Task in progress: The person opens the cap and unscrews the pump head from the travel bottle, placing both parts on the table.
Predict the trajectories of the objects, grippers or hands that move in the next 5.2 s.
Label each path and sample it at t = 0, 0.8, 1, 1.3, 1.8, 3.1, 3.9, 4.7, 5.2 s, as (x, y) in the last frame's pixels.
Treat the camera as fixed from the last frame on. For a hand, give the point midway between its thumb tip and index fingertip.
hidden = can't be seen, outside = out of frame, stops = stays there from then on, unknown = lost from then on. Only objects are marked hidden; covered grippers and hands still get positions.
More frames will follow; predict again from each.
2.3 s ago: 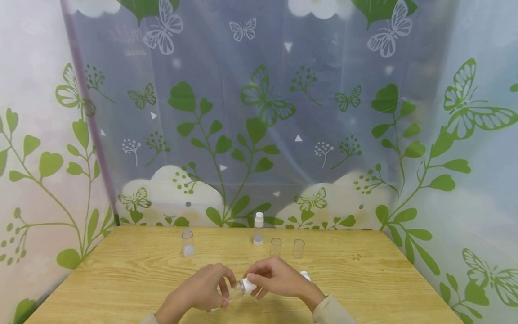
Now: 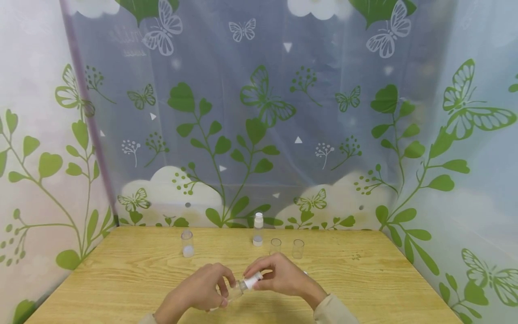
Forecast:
white pump head: (253, 281) (265, 273) (266, 274) (269, 273) (272, 270) (279, 271) (280, 273) stops
right hand: (250, 276) (261, 270) (262, 270) (264, 269) (265, 267) (269, 263) stops

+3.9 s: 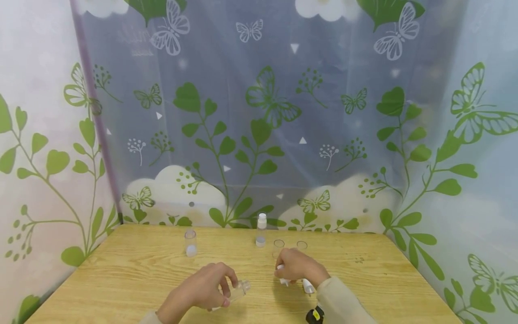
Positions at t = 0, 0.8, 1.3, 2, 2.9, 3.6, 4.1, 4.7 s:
white pump head: (283, 274) (284, 276) (284, 278) (283, 282) stops

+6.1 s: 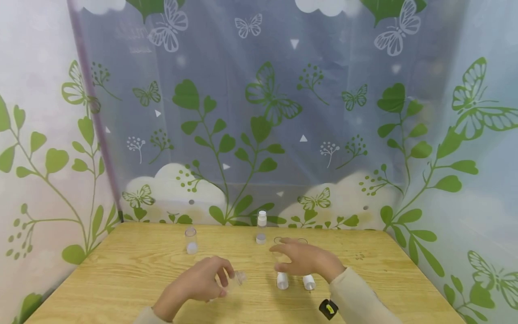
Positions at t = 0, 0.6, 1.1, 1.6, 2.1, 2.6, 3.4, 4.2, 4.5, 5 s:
clear travel bottle body: (230, 284) (214, 273) (193, 269) (183, 267) stops
left hand: (232, 281) (220, 270) (198, 266) (189, 262) (185, 261) (181, 262) (183, 262) (192, 245) (213, 235) (242, 233)
right hand: (271, 255) (277, 246) (286, 245) (290, 246) stops

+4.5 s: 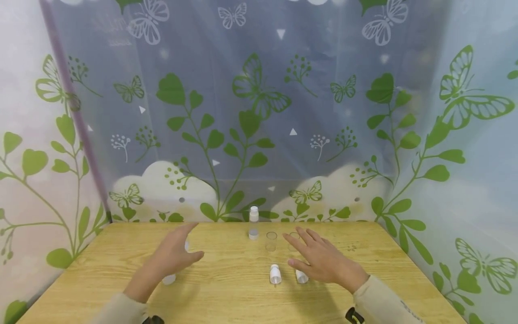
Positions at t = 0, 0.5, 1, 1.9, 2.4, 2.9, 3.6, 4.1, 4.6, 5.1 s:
clear travel bottle body: (253, 230) (253, 230) (253, 230) (253, 229) (253, 230) (248, 229) (242, 240) (244, 252) (244, 264) (243, 274)
white pump head: (254, 214) (254, 214) (254, 214) (254, 214) (254, 215) (257, 214) (256, 231) (261, 242) (261, 254) (261, 264)
clear plastic cap: (254, 212) (254, 212) (254, 212) (254, 212) (254, 212) (259, 213) (258, 230) (263, 241) (264, 252) (263, 263)
left hand: (204, 233) (233, 230) (247, 223) (252, 225) (255, 227) (250, 227) (242, 240) (245, 251) (246, 261) (247, 275)

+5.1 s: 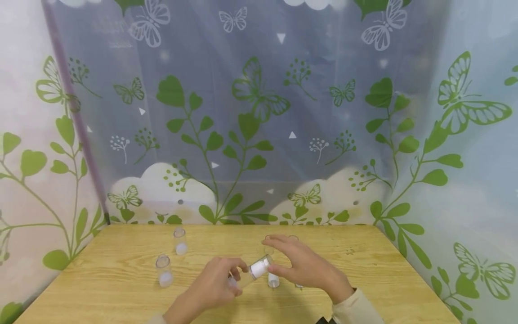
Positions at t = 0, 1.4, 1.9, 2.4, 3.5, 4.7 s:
clear travel bottle body: (241, 277) (241, 286) (242, 286) (243, 287) (244, 291) (236, 287)
white pump head: (259, 267) (260, 279) (261, 278) (261, 279) (261, 284) (256, 279)
clear plastic cap: (261, 266) (263, 277) (263, 277) (264, 279) (267, 281) (279, 277)
left hand: (245, 278) (246, 287) (246, 287) (246, 288) (243, 292) (239, 289)
right hand: (265, 249) (260, 263) (259, 266) (260, 272) (265, 274) (279, 272)

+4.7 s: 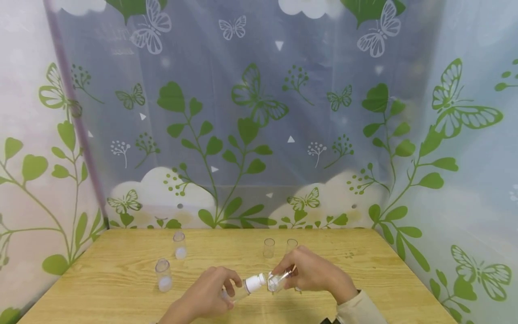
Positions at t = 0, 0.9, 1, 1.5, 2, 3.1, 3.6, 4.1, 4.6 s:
clear travel bottle body: (236, 291) (231, 288) (231, 288) (228, 290) (227, 289) (224, 291) stops
white pump head: (255, 283) (251, 279) (250, 278) (247, 281) (244, 279) (243, 283) stops
clear plastic cap: (278, 280) (278, 271) (278, 270) (274, 262) (267, 259) (253, 254) (249, 252) stops
left hand: (238, 292) (234, 288) (233, 288) (231, 289) (229, 288) (226, 290) stops

